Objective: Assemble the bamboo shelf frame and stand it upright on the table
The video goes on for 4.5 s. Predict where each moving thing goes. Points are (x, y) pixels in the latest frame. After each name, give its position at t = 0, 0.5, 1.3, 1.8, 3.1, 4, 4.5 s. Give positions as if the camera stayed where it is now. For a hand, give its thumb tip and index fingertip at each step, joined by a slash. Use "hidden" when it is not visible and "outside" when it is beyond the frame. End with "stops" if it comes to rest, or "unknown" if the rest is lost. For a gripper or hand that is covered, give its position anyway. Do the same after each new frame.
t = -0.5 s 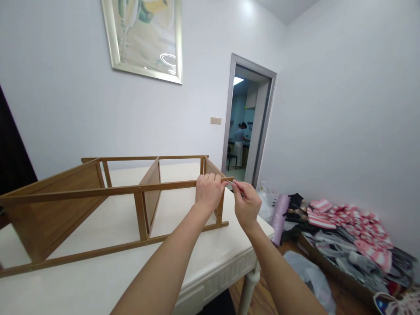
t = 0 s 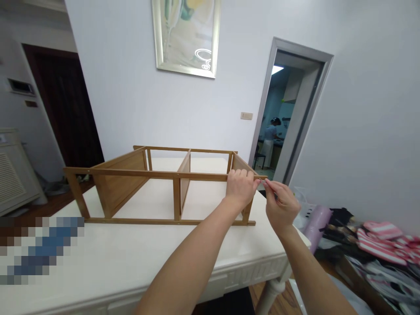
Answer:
right hand: (266, 184)/(264, 180) (269, 186)/(265, 183) (269, 181)/(267, 191) (272, 186)/(268, 185) (275, 181)/(272, 182) (265, 184)/(264, 184) (266, 190)/(263, 186)

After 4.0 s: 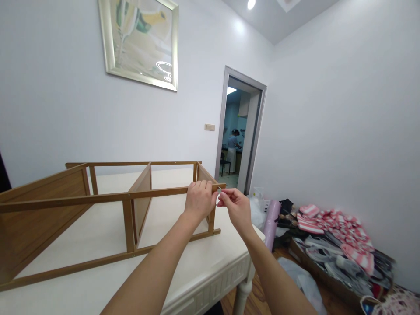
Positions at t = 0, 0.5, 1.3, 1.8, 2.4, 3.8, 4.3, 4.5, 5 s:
bamboo shelf frame: (141, 204) (141, 204) (141, 204) (141, 203) (141, 203) (141, 202) (141, 196) stops
small metal hex key: (220, 192) (221, 192) (222, 190) (221, 190) (221, 190) (220, 223) (209, 225) (209, 224) (211, 222)
left hand: (216, 191)/(211, 189) (215, 192)/(211, 190) (215, 192)/(210, 190) (214, 192)/(211, 190) (214, 192)/(210, 190) (201, 229)/(200, 232) (201, 224)/(200, 225) (201, 224)/(201, 224) (205, 223)/(209, 225)
right hand: (220, 192)/(221, 192) (222, 197)/(219, 194) (227, 189)/(226, 188) (226, 199)/(222, 192) (226, 197)/(221, 193) (223, 217)/(223, 221) (213, 222)/(214, 225) (214, 221)/(214, 223) (215, 219)/(214, 221)

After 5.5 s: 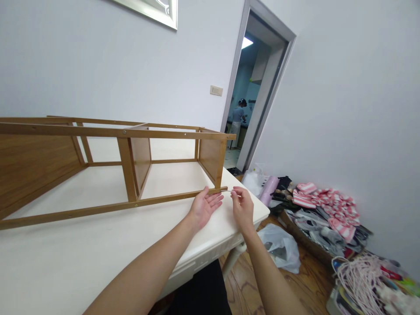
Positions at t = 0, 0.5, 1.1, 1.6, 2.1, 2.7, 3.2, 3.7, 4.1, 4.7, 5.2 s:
left hand: (208, 186)/(216, 190) (209, 187)/(216, 189) (212, 191)/(215, 192) (215, 194)/(218, 192) (216, 195)/(218, 193) (216, 194)/(218, 191) (216, 194)/(219, 192) (215, 195)/(218, 192) (213, 192)/(216, 191) stops
right hand: (233, 191)/(231, 191) (229, 198)/(226, 194) (228, 198)/(225, 195) (229, 198)/(226, 194) (229, 198)/(227, 194) (230, 200)/(224, 196) (230, 202)/(223, 196) (227, 200)/(223, 197) (226, 203)/(220, 197) stops

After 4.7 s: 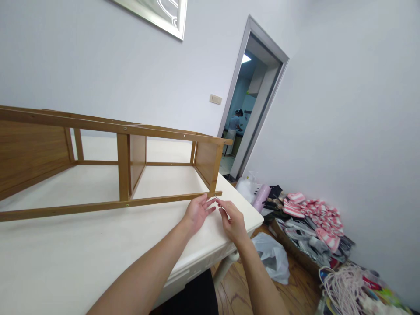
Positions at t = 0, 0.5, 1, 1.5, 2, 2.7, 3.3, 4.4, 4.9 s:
right hand: (222, 209)/(215, 199) (220, 210)/(214, 202) (217, 206)/(217, 204) (222, 197)/(221, 207) (223, 200)/(220, 207) (220, 205)/(221, 213) (220, 202)/(218, 207) (217, 205)/(217, 201) (221, 204)/(220, 202)

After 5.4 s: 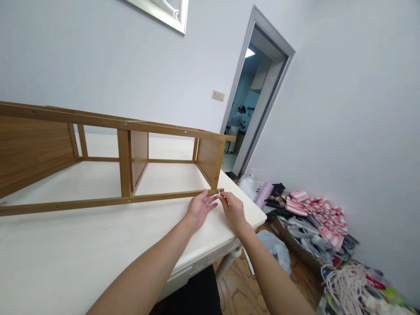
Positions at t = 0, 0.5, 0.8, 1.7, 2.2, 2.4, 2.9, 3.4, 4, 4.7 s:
right hand: (219, 197)/(218, 196) (225, 196)/(219, 187) (224, 197)/(218, 190) (225, 198)/(216, 192) (226, 200)/(216, 191) (226, 199)/(217, 192) (224, 196)/(221, 189) (224, 197)/(219, 192) (223, 194)/(221, 188) (224, 197)/(219, 191)

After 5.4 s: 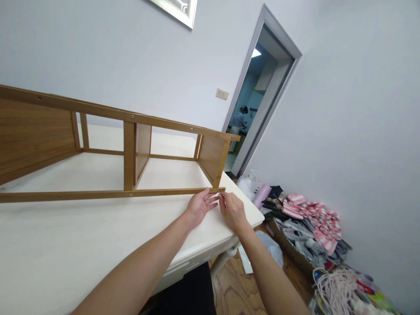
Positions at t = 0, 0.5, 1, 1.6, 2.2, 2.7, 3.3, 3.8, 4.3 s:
small metal hex key: (220, 193) (220, 194) (220, 193) (236, 171) (234, 139) (233, 138) (233, 139) (233, 139) (235, 142)
right hand: (220, 197)/(219, 197) (220, 196)/(219, 195) (220, 196)/(218, 196) (239, 175)/(236, 172) (239, 140)/(234, 141) stops

